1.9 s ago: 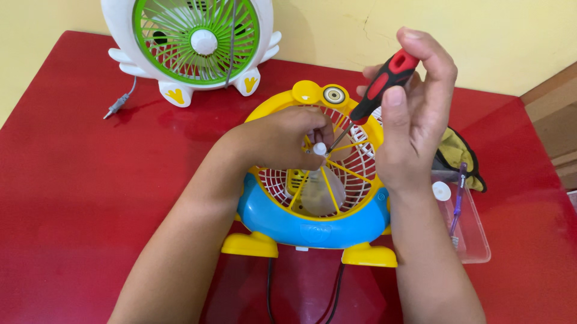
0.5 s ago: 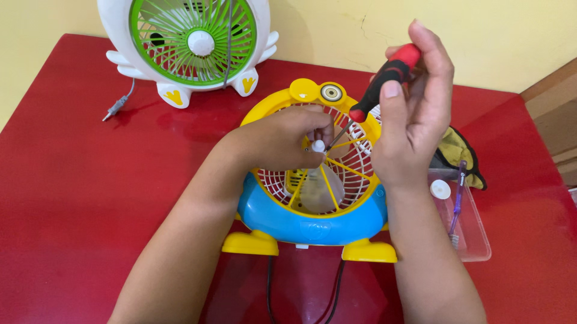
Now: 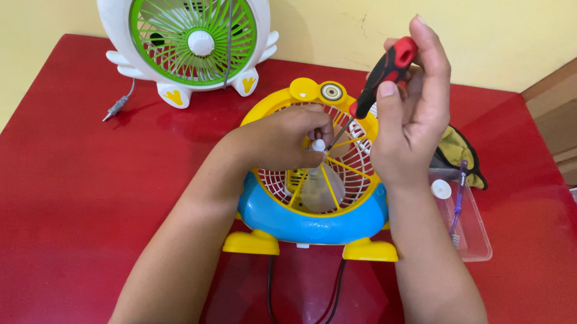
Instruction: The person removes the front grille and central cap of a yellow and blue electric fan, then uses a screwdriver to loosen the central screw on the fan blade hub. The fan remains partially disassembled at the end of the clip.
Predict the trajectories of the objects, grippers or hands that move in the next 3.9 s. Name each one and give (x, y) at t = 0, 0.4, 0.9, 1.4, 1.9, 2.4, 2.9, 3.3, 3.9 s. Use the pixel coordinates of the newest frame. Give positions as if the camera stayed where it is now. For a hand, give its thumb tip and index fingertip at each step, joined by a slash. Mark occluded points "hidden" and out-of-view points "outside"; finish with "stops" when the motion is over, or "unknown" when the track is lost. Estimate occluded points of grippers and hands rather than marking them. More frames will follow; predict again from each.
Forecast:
red and black screwdriver: (374, 90) (375, 87) (379, 85) (393, 80) (395, 79) (397, 79) (398, 80) (425, 73) (529, 93)
yellow and blue fan: (314, 174) (314, 171) (315, 170) (316, 170) (316, 170) (316, 170) (316, 170) (316, 168) (317, 162)
small black screw: (327, 148) (329, 146) (333, 143) (338, 140) (340, 140) (339, 140) (341, 141) (353, 136) (425, 142)
left hand: (321, 161)/(323, 144) (340, 156)/(329, 144) (337, 153)/(332, 140) (338, 150)/(330, 139) (337, 149)/(331, 140) (336, 149)/(334, 139) (336, 152)/(336, 142) (333, 154)/(338, 139) (333, 159)/(342, 136)
right hand: (383, 79)/(416, 32) (387, 82)/(416, 35) (380, 77)/(416, 38) (400, 69)/(441, 30) (404, 68)/(447, 29) (405, 67)/(450, 30) (407, 68)/(453, 27) (440, 58)/(493, 21) (552, 88)/outside

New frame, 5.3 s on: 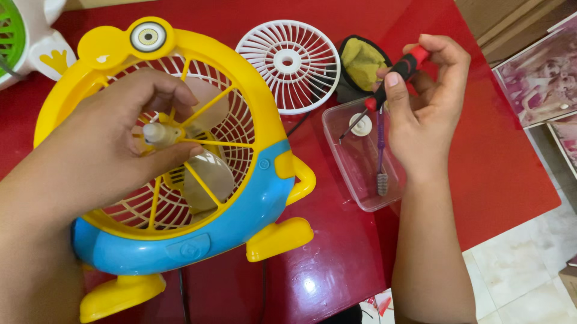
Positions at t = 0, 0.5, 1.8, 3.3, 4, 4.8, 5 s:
red and black screwdriver: (387, 90) (381, 93) (406, 98) (122, 108) (115, 107) (77, 102) (97, 88)
yellow and blue fan: (173, 162) (177, 163) (186, 172) (195, 190) (178, 196) (183, 195) (183, 195)
left hand: (194, 152)/(185, 107) (203, 155)/(195, 109) (173, 177)/(157, 126) (162, 195)/(167, 165) (155, 192)/(151, 137) (113, 152)/(119, 85) (116, 136)/(133, 90)
right hand: (389, 76)/(426, 43) (382, 82)/(413, 55) (413, 82)/(510, 33) (106, 119)/(147, 17) (103, 129)/(129, 4) (84, 109)/(27, 3) (105, 96)/outside

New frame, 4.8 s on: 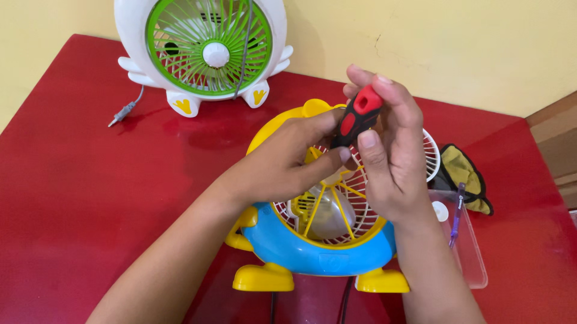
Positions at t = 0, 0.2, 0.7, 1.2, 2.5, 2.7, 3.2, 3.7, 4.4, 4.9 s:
left hand: (349, 156)/(363, 123) (344, 147)/(360, 126) (357, 162)/(335, 135) (352, 166)/(340, 135) (348, 157)/(357, 131) (349, 161)/(328, 136) (348, 157)/(329, 131) (332, 149)/(356, 119) (360, 167)/(335, 130) (337, 155)/(355, 142)
right hand: (363, 131)/(379, 85) (371, 128)/(385, 82) (359, 142)/(386, 89) (354, 142)/(403, 81) (359, 142)/(394, 87) (341, 147)/(391, 88) (357, 138)/(430, 86) (367, 139)/(399, 100) (346, 152)/(410, 99) (361, 136)/(391, 88)

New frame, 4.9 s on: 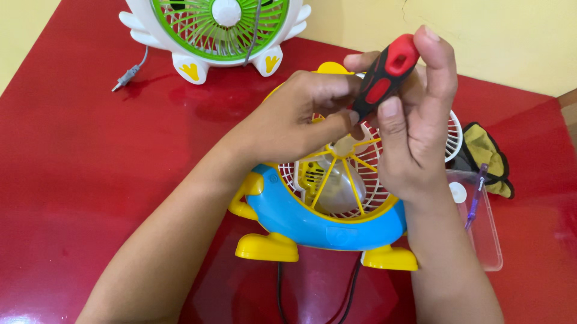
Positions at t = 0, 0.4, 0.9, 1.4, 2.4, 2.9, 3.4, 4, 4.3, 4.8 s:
red and black screwdriver: (373, 93) (371, 91) (377, 91) (387, 90) (382, 102) (379, 89) (373, 99) (376, 87) (371, 85) (378, 86)
left hand: (353, 122)/(375, 108) (369, 128)/(347, 101) (371, 135)/(357, 99) (368, 129)/(357, 104) (369, 141)/(360, 104) (362, 122)/(369, 105) (366, 140)/(342, 101) (361, 92)/(351, 40) (370, 84)/(382, 21) (369, 75)/(381, 26)
right hand: (384, 98)/(424, 41) (358, 119)/(411, 53) (374, 106)/(434, 36) (377, 108)/(439, 39) (373, 109)/(428, 54) (388, 105)/(434, 41) (351, 120)/(428, 51) (376, 100)/(431, 28) (377, 97)/(415, 41) (352, 115)/(403, 47)

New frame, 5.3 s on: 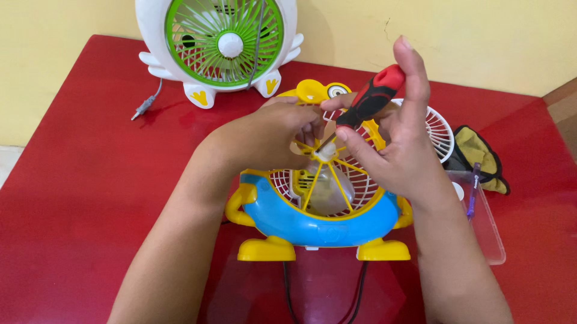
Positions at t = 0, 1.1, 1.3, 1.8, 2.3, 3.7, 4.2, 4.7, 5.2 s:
red and black screwdriver: (362, 108) (318, 101) (333, 117) (344, 110) (337, 100) (346, 92) (347, 91) (351, 90) (352, 94)
left hand: (313, 168)/(320, 137) (310, 175)/(315, 154) (309, 171)/(317, 155) (309, 167)/(319, 152) (311, 166)/(318, 153) (313, 167)/(327, 119) (312, 165)/(326, 123) (308, 162)/(329, 110) (312, 167)/(324, 116)
right hand: (345, 130)/(405, 48) (315, 112)/(304, 85) (319, 93)/(327, 75) (339, 110)/(385, 67) (358, 89)/(364, 57) (361, 82)/(368, 42) (354, 86)/(373, 37) (368, 83)/(380, 35) (365, 88)/(381, 42)

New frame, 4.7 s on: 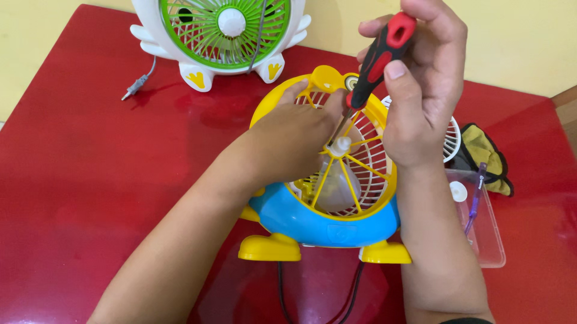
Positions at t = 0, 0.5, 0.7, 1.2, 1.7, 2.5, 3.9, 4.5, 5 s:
left hand: (314, 152)/(340, 96) (318, 157)/(335, 103) (318, 154)/(340, 103) (320, 156)/(338, 99) (320, 154)/(341, 100) (318, 152)/(336, 104) (326, 148)/(342, 103) (322, 146)/(339, 102) (332, 145)/(342, 105)
right hand: (393, 66)/(411, 11) (389, 72)/(411, 19) (389, 67)/(405, 22) (383, 65)/(405, 15) (380, 67)/(407, 12) (369, 70)/(401, 12) (377, 65)/(407, 18) (401, 61)/(420, 9) (402, 58)/(415, 7)

